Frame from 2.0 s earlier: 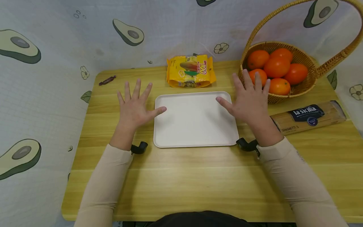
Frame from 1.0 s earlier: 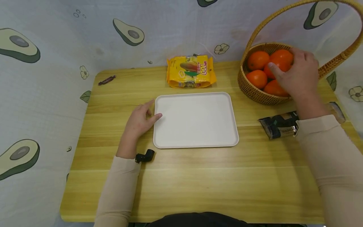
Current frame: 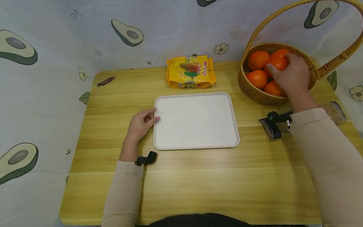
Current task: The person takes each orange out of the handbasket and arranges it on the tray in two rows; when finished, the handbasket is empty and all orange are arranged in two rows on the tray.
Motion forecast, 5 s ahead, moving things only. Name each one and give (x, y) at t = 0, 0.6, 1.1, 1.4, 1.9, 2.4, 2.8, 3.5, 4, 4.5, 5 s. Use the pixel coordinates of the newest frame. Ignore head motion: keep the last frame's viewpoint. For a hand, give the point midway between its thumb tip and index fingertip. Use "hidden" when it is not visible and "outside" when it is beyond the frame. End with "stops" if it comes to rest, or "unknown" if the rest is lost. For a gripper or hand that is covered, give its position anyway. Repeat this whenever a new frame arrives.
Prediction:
orange: (277, 66) (280, 64) (285, 59) (284, 57) (257, 66) (226, 87) (191, 108) (164, 101) (162, 100) stops
right hand: (288, 59) (293, 54) (298, 48) (296, 46) (267, 60) (232, 86) (194, 107) (166, 100) (165, 99) stops

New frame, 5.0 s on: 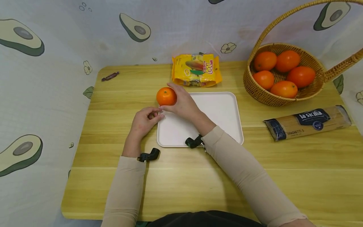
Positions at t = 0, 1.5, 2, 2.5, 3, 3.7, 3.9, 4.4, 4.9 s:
orange: (284, 90) (284, 90) (284, 90) (285, 88) (285, 87) (295, 76) (292, 73) (258, 89) (217, 111)
right hand: (170, 95) (294, 70) (293, 82) (290, 83) (291, 84) (303, 71) (298, 68) (260, 87) (219, 110)

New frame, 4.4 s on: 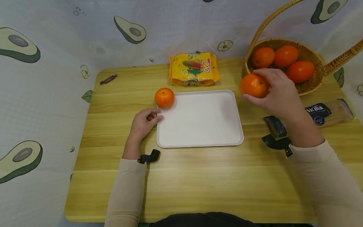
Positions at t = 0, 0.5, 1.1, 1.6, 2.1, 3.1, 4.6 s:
orange: (254, 86) (214, 110) (190, 96) (192, 94) (193, 95) stops
right hand: (257, 84) (217, 109) (193, 95) (196, 91) (197, 93) (198, 92) (274, 63)

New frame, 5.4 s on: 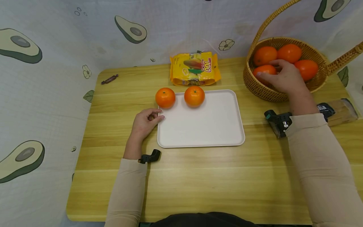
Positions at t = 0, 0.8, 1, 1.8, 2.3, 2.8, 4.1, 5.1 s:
orange: (265, 74) (274, 59) (274, 57) (221, 86) (231, 87) (228, 94) stops
right hand: (274, 66) (287, 50) (286, 48) (226, 81) (234, 81) (231, 91) (244, 78) (299, 67)

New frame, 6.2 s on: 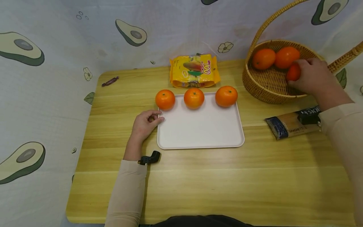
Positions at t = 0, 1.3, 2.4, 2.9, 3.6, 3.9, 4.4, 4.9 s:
orange: (295, 72) (292, 64) (217, 127) (187, 136) (167, 138) stops
right hand: (301, 71) (299, 62) (219, 131) (188, 138) (168, 140) (165, 140) (165, 139) (169, 133)

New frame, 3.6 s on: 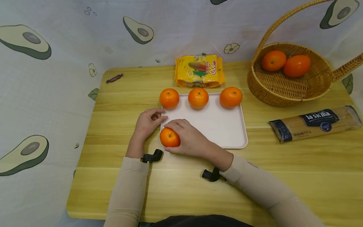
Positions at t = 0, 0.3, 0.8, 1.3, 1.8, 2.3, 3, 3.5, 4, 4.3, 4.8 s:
right hand: (171, 139) (169, 139) (168, 138) (173, 132) (213, 100) (266, 69) (282, 62) (279, 60) stops

